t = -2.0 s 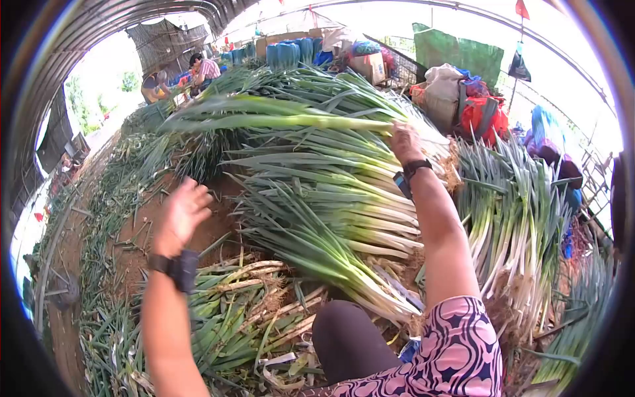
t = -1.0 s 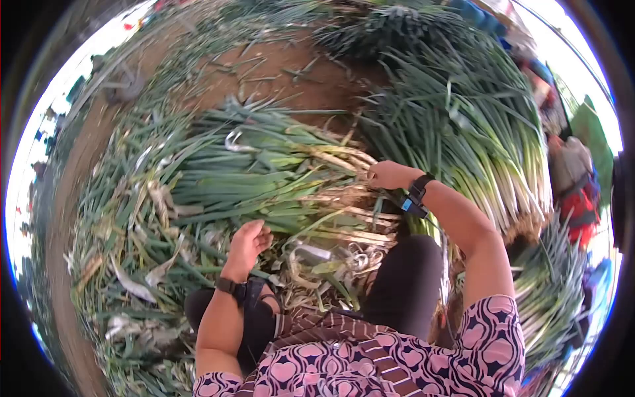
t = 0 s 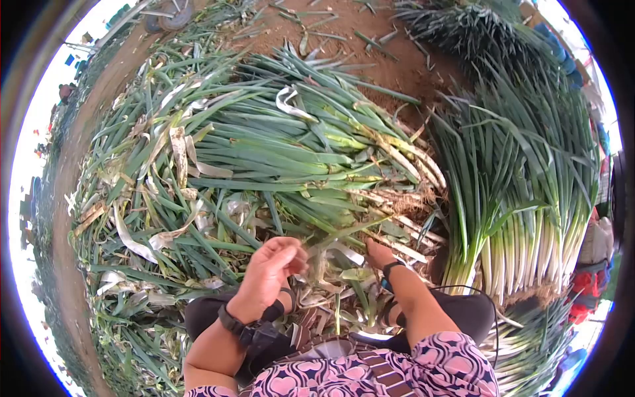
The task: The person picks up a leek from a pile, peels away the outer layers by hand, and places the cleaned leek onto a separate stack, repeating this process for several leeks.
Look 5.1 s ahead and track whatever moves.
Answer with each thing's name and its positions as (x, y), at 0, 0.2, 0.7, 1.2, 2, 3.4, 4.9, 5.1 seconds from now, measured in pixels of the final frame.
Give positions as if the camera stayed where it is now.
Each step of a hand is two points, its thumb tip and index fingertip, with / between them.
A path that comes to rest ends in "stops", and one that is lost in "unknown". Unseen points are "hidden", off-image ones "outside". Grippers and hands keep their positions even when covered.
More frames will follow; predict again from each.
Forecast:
leek with green leaves and white stalk: (337, 226) (350, 235) (455, 335) (411, 315) (200, 276) (208, 283) (190, 269) (191, 270)
left hand: (292, 249)/(298, 246) (323, 264)/(328, 263) (374, 274)/(400, 275) (315, 335)/(316, 304) (143, 245)/(150, 242) (151, 247)/(163, 245) (139, 249)/(153, 246) (140, 250)/(155, 247)
right hand: (366, 253)/(369, 245) (382, 252)/(389, 242) (533, 345)/(535, 348) (459, 329)/(485, 303) (423, 221)/(417, 227) (251, 319)/(250, 312) (241, 270)/(242, 268) (243, 268)/(243, 265)

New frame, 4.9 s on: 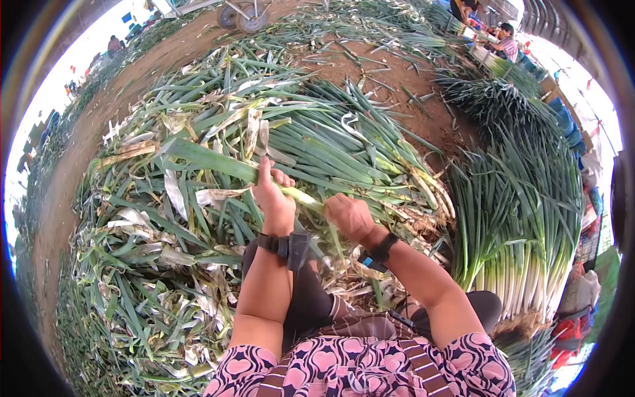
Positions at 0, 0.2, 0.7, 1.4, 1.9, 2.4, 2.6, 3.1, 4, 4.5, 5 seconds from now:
leek with green leaves and white stalk: (294, 195) (296, 194) (308, 201) (315, 209) (320, 215) (329, 217) (335, 219) (291, 206) (298, 197) stops
left hand: (262, 158)/(271, 164) (267, 157)/(276, 163) (278, 156)/(287, 165) (287, 164)/(301, 173) (285, 176)/(297, 186) (296, 177)/(307, 188) (306, 185)/(316, 196) (237, 162)/(251, 170) (263, 155)/(267, 160) (262, 156)/(266, 165) (266, 156)/(268, 167)
right hand: (330, 211)/(332, 209) (335, 208)/(336, 205) (338, 206)/(332, 203) (327, 222)/(329, 226) (367, 239)/(371, 244) (347, 237)/(336, 255) (341, 240)/(341, 241) (404, 261)/(409, 260) (358, 238)/(357, 230) (351, 238)/(354, 234) (341, 236)/(342, 226)

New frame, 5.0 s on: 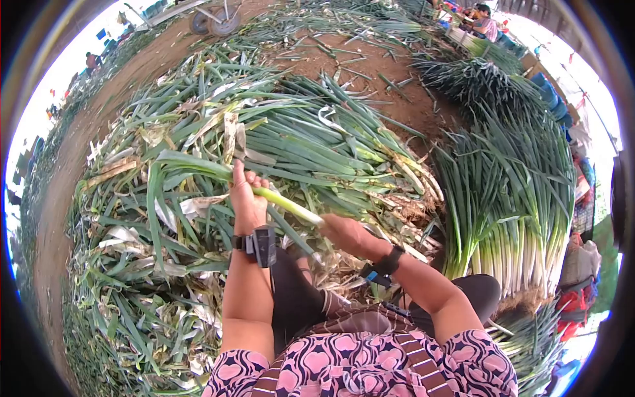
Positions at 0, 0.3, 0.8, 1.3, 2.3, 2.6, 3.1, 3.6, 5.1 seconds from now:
leek with green leaves and white stalk: (274, 198) (284, 199) (281, 193) (288, 193) (292, 199) (286, 193) (288, 196) (291, 192) (301, 199)
left hand: (239, 160)/(243, 170) (249, 157)/(253, 168) (251, 159)/(254, 167) (268, 165)/(268, 169) (270, 166)/(270, 174) (261, 165)/(258, 168) (264, 165)/(262, 169) (268, 159)/(270, 165) (274, 153)/(287, 157)
right hand: (323, 232)/(323, 222) (325, 241)/(329, 235) (334, 234)/(337, 229) (341, 231)/(346, 220) (339, 246)/(345, 241) (372, 266)/(374, 263) (352, 237)/(354, 235) (357, 228)/(358, 228) (338, 226)/(334, 230)

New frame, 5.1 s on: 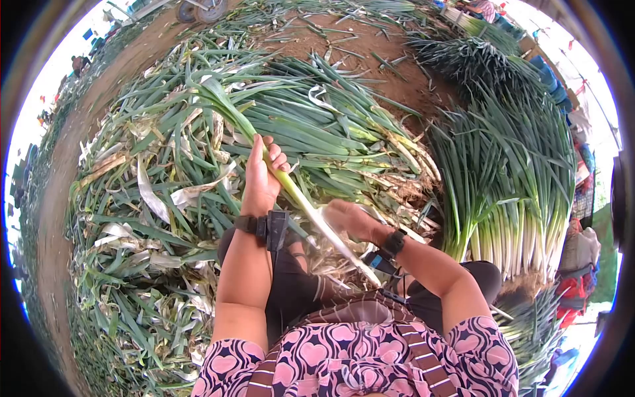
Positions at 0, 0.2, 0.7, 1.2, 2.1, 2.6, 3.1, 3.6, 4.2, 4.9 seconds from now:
leek with green leaves and white stalk: (287, 183) (290, 181) (287, 184) (287, 189) (269, 184) (264, 177) (263, 179) (268, 177) (272, 176) (274, 172)
left hand: (257, 136)/(270, 140) (264, 136)/(275, 143) (260, 135)/(270, 144) (257, 135)/(270, 143) (230, 139)/(236, 148) (233, 145)/(233, 147) (232, 147)/(230, 152) (236, 150)/(238, 154) (244, 148)/(242, 151) (243, 146)/(242, 146)
right hand: (328, 210)/(324, 214) (357, 163)/(353, 169) (346, 243)/(339, 249) (335, 238)/(326, 248) (348, 245)/(347, 231) (347, 239)/(347, 229) (341, 232)/(348, 225) (349, 222)/(353, 216) (352, 221)/(353, 217) (370, 208)/(370, 209)

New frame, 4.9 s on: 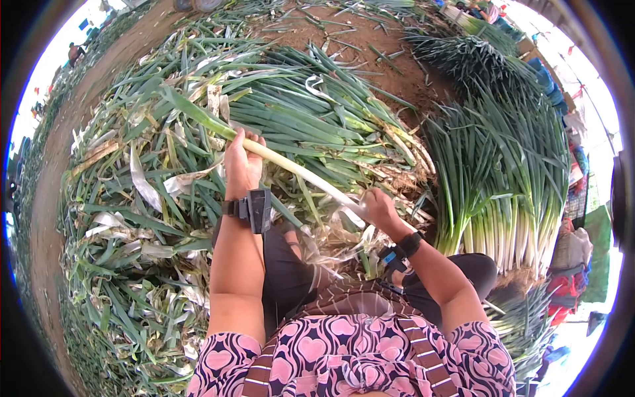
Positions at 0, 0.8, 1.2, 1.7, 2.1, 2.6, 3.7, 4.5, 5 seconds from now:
leek with green leaves and white stalk: (272, 157) (259, 157) (265, 158) (260, 162) (273, 153) (246, 147) (263, 165) (257, 173) (264, 166)
left hand: (241, 130)/(240, 131) (224, 131)/(224, 134) (234, 128)/(232, 132) (226, 133)/(223, 138) (235, 137)/(234, 139) (202, 138)/(205, 141) (196, 128)/(203, 146) (195, 132)/(203, 124) (194, 132)/(199, 129)
right hand: (368, 196)/(368, 197) (398, 223)/(391, 198) (376, 231)/(387, 229) (380, 222)/(385, 231) (412, 172)/(414, 180) (456, 173)/(453, 175) (384, 212)/(384, 206) (376, 254)/(374, 256) (403, 202)/(386, 215)

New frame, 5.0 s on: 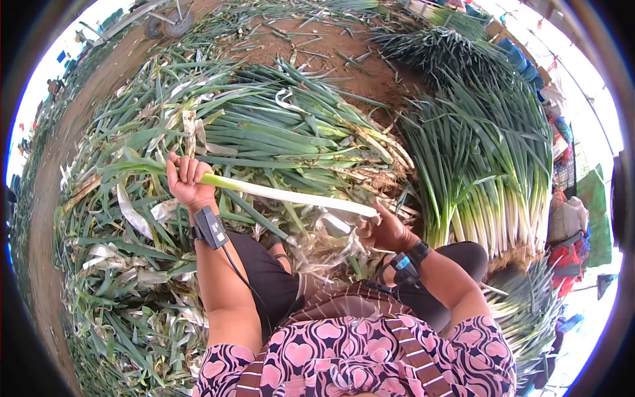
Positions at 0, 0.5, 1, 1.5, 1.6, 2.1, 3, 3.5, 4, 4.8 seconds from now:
leek with green leaves and white stalk: (233, 184) (233, 184) (241, 180) (240, 182) (240, 182) (254, 178) (451, 171) (430, 225) (429, 207) (429, 207)
left hand: (168, 159)/(172, 156) (166, 162)/(170, 161) (181, 158)/(186, 160) (182, 160)/(188, 165) (183, 160)/(190, 165) (207, 155)/(215, 167) (307, 178)/(311, 174) (315, 211)/(314, 211) (325, 216)/(322, 214) (346, 212)/(348, 198)
right hand: (375, 200)/(358, 215) (396, 205)/(398, 216) (367, 207)/(367, 198) (361, 207)/(364, 205) (359, 207)/(361, 204) (341, 218)/(342, 197) (473, 241)/(475, 237) (440, 266)/(442, 268) (436, 239)/(437, 241) (364, 195)/(365, 195)

